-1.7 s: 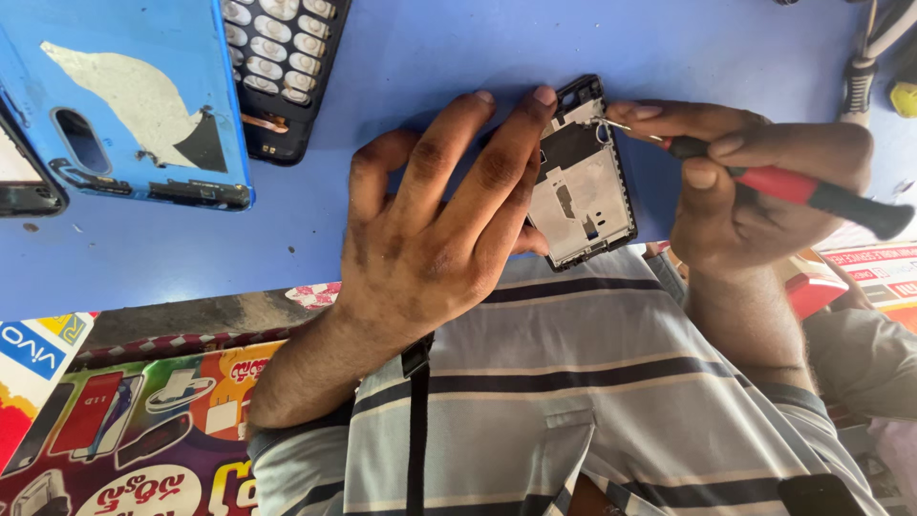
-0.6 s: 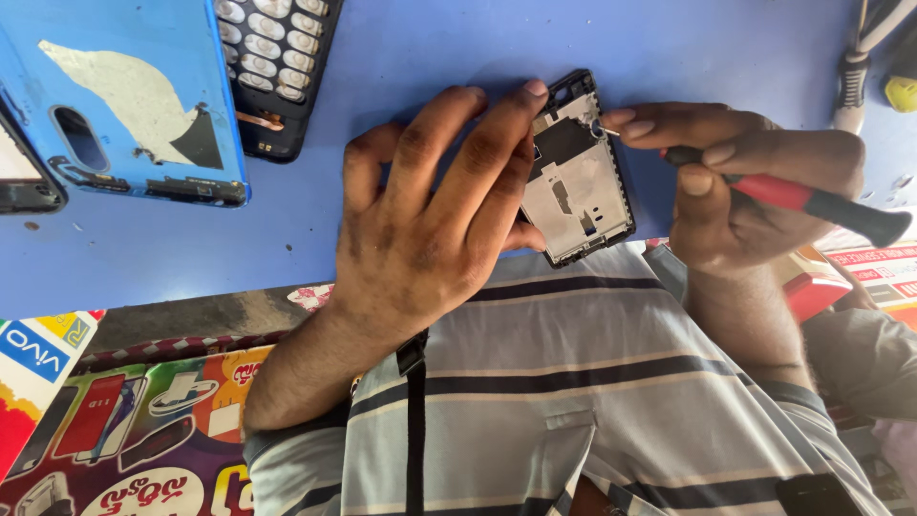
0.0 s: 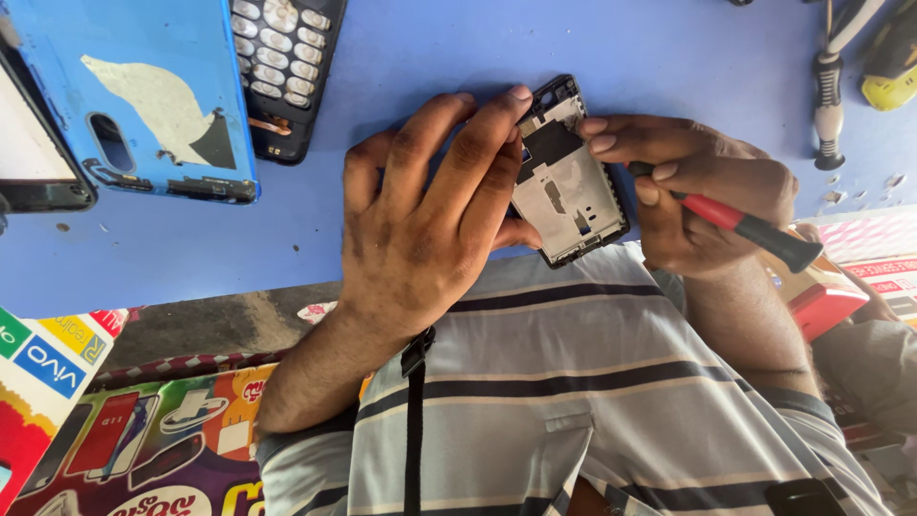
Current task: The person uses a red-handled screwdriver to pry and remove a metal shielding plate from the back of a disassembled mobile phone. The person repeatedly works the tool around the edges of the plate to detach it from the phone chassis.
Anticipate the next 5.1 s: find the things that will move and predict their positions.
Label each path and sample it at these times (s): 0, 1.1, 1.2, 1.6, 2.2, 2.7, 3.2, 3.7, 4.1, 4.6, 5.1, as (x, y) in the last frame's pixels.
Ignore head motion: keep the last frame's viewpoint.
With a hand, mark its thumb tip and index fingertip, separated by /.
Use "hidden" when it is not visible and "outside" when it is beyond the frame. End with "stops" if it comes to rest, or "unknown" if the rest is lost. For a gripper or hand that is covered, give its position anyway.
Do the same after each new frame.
red and black screwdriver: (708, 209) (714, 205) (708, 210) (712, 218) (739, 210) (816, 190) (812, 196) (807, 204) (811, 206) (770, 218) (759, 215)
phone chassis with metal plate: (563, 173) (566, 176) (564, 178) (564, 176) (578, 185) (598, 192) (601, 192) (594, 193) (611, 196) stops
left hand: (541, 235)/(502, 145) (535, 243)/(495, 153) (539, 240)/(499, 148) (535, 237)/(499, 148) (541, 244)/(508, 152) (572, 203)/(572, 146) (591, 162)/(602, 149) (588, 150)/(588, 138) (590, 132)/(597, 121) (589, 128)/(602, 128) (598, 156)/(615, 144)
right hand: (640, 172)/(670, 159) (647, 173)/(666, 166) (636, 174)/(655, 174) (637, 169)/(657, 176) (666, 177)/(692, 169) (748, 173)/(793, 145) (748, 179)/(791, 152) (740, 183)/(783, 161) (741, 183)/(788, 163) (703, 196)/(736, 180) (693, 184)/(735, 177)

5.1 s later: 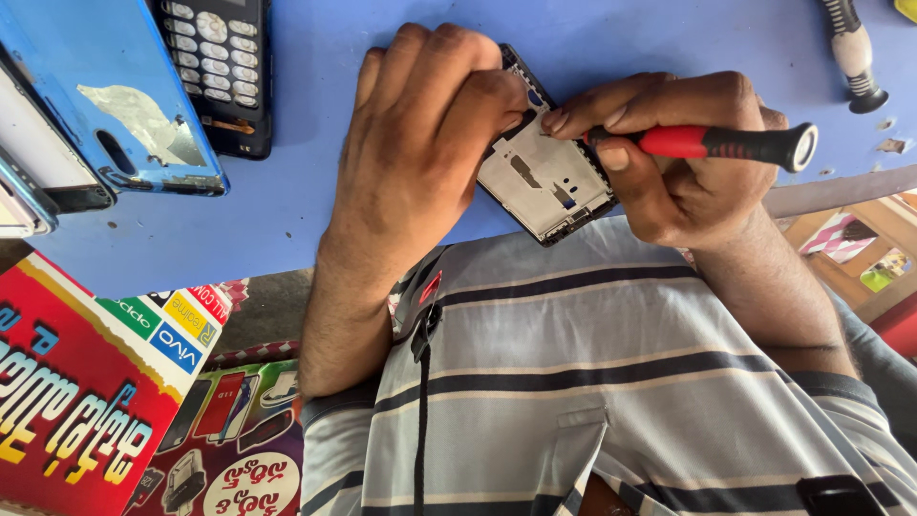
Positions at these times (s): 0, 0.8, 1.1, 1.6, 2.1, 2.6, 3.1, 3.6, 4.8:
red and black screwdriver: (671, 142) (691, 113) (680, 125) (667, 126) (664, 127) (678, 115) (715, 91) (709, 91) (704, 92)
phone chassis with metal plate: (529, 146) (526, 132) (526, 138) (526, 136) (528, 137) (535, 131) (529, 125) stops
left hand: (509, 110)/(511, 94) (507, 108)/(512, 92) (495, 109)/(502, 96) (498, 109)/(504, 92) (495, 112)/(505, 102) (511, 108)/(517, 78) (549, 124)/(502, 120) (541, 110)/(500, 96) (532, 99)/(515, 109)
right hand: (597, 121)/(633, 105) (617, 112)/(654, 69) (606, 113)/(635, 89) (580, 113)/(628, 79) (572, 118)/(628, 86) (597, 101)/(642, 77) (641, 83)/(679, 55) (637, 90)/(677, 57) (627, 83)/(670, 53)

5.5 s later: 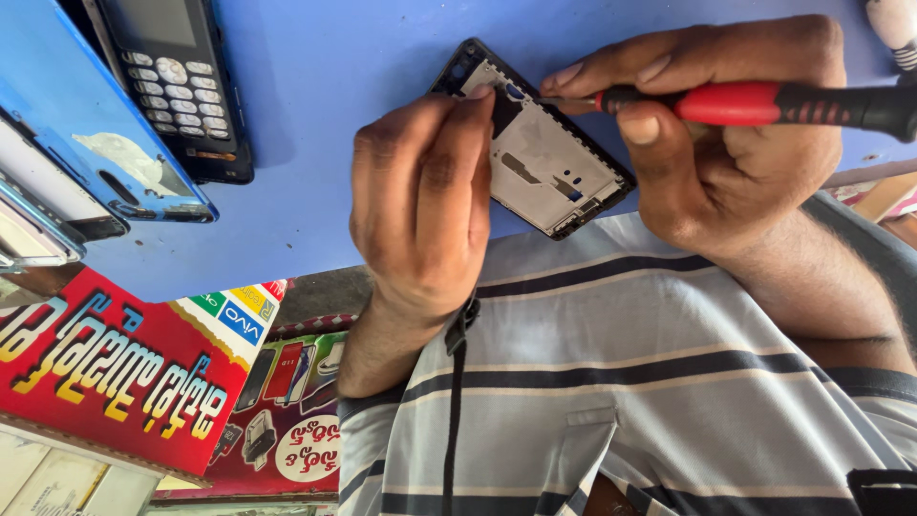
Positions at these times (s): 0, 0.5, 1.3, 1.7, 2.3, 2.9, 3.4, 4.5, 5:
red and black screwdriver: (726, 103) (644, 205) (652, 209) (652, 209) (679, 200) (627, 197) (623, 183) (628, 169) (636, 169)
phone chassis with metal plate: (519, 140) (484, 138) (480, 131) (481, 129) (490, 128) (472, 123) (477, 121) (478, 125) (484, 121)
left hand: (490, 112)/(481, 98) (486, 128)/(450, 92) (458, 129)/(427, 88) (456, 126)/(425, 87) (455, 123)/(427, 89) (444, 122)/(433, 92) (469, 119)/(464, 92) (489, 105)/(466, 115) (486, 117)/(477, 105)
right hand: (621, 103)/(675, 59) (549, 166)/(588, 151) (591, 158)/(601, 151) (592, 159)/(599, 150) (636, 171)/(612, 164) (567, 150)/(578, 152) (553, 142)/(578, 136) (546, 138)/(574, 130) (550, 144)/(580, 127)

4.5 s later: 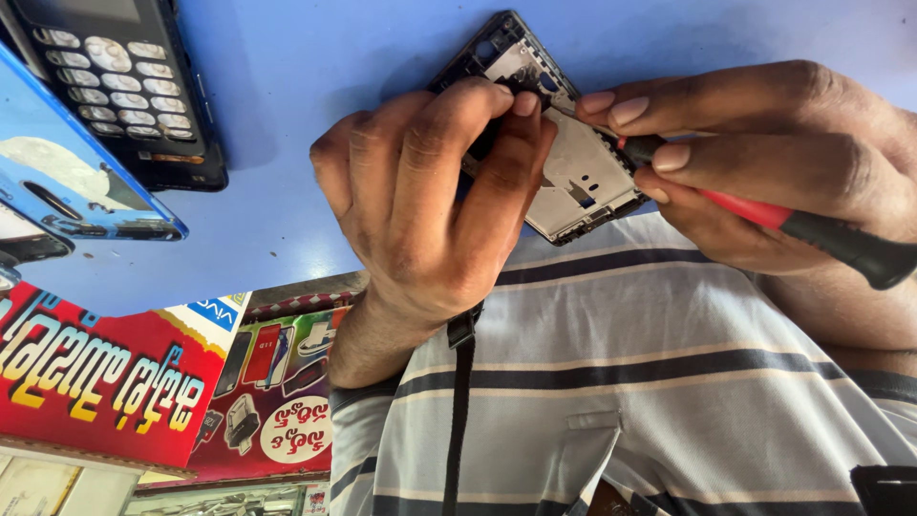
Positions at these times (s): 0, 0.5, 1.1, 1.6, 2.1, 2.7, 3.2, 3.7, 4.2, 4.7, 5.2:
red and black screwdriver: (734, 199) (743, 199) (746, 211) (762, 198) (745, 196) (737, 195) (740, 187) (784, 200) (793, 191) (795, 171) (832, 148)
phone chassis with metal plate: (537, 129) (546, 125) (554, 130) (551, 124) (554, 120) (548, 121) (556, 124) (588, 163) (565, 179) (545, 175) (530, 166)
left hand: (548, 103)/(522, 116) (542, 116)/(536, 104) (568, 113)/(543, 103) (561, 103)/(540, 96) (563, 101)/(540, 110) (556, 89)/(532, 100) (549, 82)/(544, 95) (590, 130)/(583, 125) (594, 153)/(593, 129) (594, 139)/(578, 146) (570, 128)/(552, 167)
right hand: (620, 149)/(672, 149) (626, 156)/(679, 145) (625, 185)/(674, 155) (637, 156)/(694, 148) (612, 167)/(677, 143) (616, 157)/(669, 139) (620, 165)/(685, 131) (649, 197)/(720, 149) (666, 205)/(741, 158) (672, 176)/(754, 137) (698, 140)/(773, 92)

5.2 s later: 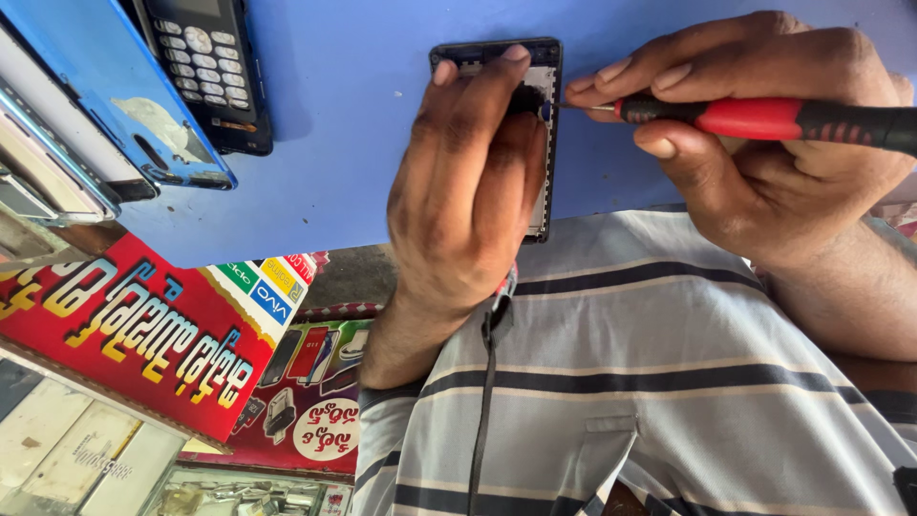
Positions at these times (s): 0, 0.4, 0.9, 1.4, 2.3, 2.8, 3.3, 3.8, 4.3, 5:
red and black screwdriver: (745, 118) (743, 117) (758, 120) (775, 132) (758, 131) (757, 135) (735, 140) (754, 133) (769, 123) (752, 128)
phone chassis with metal plate: (494, 140) (494, 134) (501, 127) (521, 127) (527, 121) (527, 124) (537, 120) (550, 117) (555, 111) (540, 112)
left hand: (530, 109)/(512, 141) (537, 100)/(516, 117) (539, 92)/(520, 101) (532, 92)/(536, 105) (559, 112)/(541, 84) (549, 98)/(538, 104) (525, 101)/(530, 87) (519, 99)/(531, 84) (523, 138)/(536, 75) (537, 109)/(539, 60)
right hand: (635, 116)/(684, 68) (633, 116)/(672, 71) (646, 119)/(673, 76) (661, 140)/(692, 94) (651, 142)/(687, 94) (651, 143)/(676, 102) (633, 145)/(657, 123) (648, 131)/(678, 95) (660, 134)/(680, 108) (669, 134)/(688, 103)

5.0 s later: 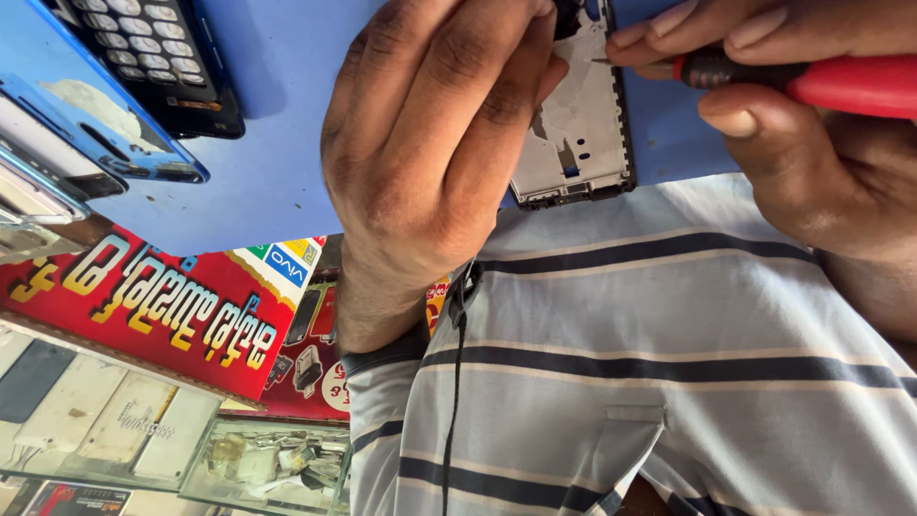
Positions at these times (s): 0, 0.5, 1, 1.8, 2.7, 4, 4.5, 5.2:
red and black screwdriver: (848, 83) (857, 82) (893, 74) (907, 26) (867, 82) (903, 117) (896, 106) (899, 102)
phone chassis with metal plate: (547, 79) (561, 64) (597, 61) (607, 30) (590, 55) (656, 71) (655, 67) (643, 56)
left hand: (543, 74)/(542, 7) (523, 40)/(537, 13) (524, 51)/outside (558, 30)/outside (622, 3)/outside outside (633, 55)/outside (574, 34)/(574, 19)
right hand: (721, 96)/(753, 52) (718, 89)/(744, 24) (722, 87)/(778, 10) (742, 54)/outside (729, 88)/(779, 36) (754, 97)/(886, 48) (744, 94)/(869, 39) (757, 85)/(868, 37)

